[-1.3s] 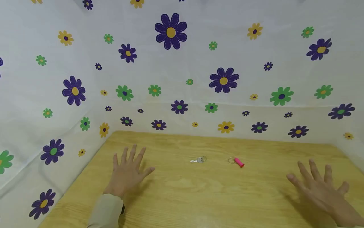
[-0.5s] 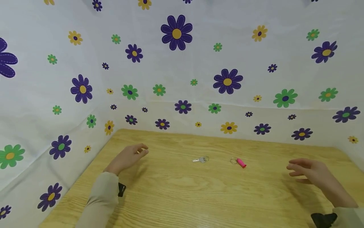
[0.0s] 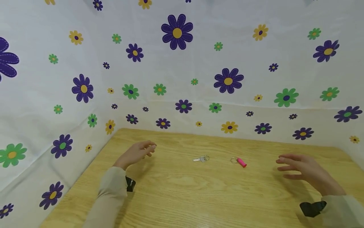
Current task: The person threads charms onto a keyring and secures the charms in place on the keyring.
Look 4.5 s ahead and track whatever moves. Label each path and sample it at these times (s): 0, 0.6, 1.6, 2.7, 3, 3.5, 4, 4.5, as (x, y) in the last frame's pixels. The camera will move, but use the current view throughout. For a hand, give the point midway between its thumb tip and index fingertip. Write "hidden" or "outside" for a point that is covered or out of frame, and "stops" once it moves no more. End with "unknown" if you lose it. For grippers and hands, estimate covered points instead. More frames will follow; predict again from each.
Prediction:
left hand: (158, 145) (166, 143) (178, 143) (191, 143) (193, 144) (196, 150) (198, 153) (199, 154)
right hand: (279, 157) (266, 154) (252, 151) (246, 149) (244, 150) (242, 154) (240, 156) (240, 157)

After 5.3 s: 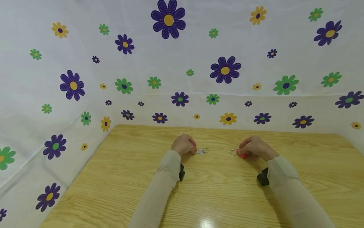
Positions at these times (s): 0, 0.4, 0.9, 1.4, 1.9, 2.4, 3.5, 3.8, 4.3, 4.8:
silver key with ring: (201, 152) (201, 153) (201, 151) (198, 150) (197, 150) (196, 150) (198, 152) (200, 151) (205, 151) (208, 151)
left hand: (197, 149) (198, 152) (201, 152) (200, 149) (201, 147) (201, 148) (203, 148) (205, 147) (209, 149) (212, 148)
right hand: (238, 150) (239, 151) (239, 151) (239, 150) (239, 150) (239, 150) (235, 150) (233, 150) (231, 151) (227, 151)

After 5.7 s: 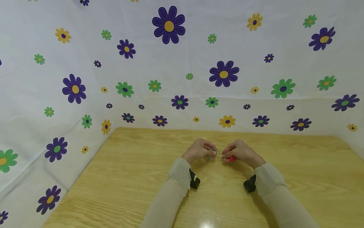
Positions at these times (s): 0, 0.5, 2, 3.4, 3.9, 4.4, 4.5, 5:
left hand: (217, 151) (217, 151) (213, 156) stops

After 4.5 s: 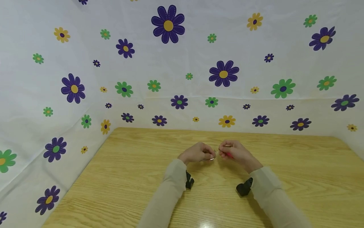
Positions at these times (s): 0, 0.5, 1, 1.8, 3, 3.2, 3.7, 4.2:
silver key with ring: (212, 158) (210, 157) (208, 156) (212, 158) (204, 153) (204, 151) (207, 148) (208, 148)
pink keychain charm with ring: (229, 154) (228, 155) (229, 158) (227, 154) (234, 155) (232, 152) (235, 150) (235, 150)
left hand: (213, 156) (212, 155) (211, 154) (214, 156) (207, 151) (205, 148) (203, 147) (203, 146)
right hand: (219, 148) (218, 149) (218, 152) (217, 148) (223, 149) (227, 150) (234, 148) (236, 148)

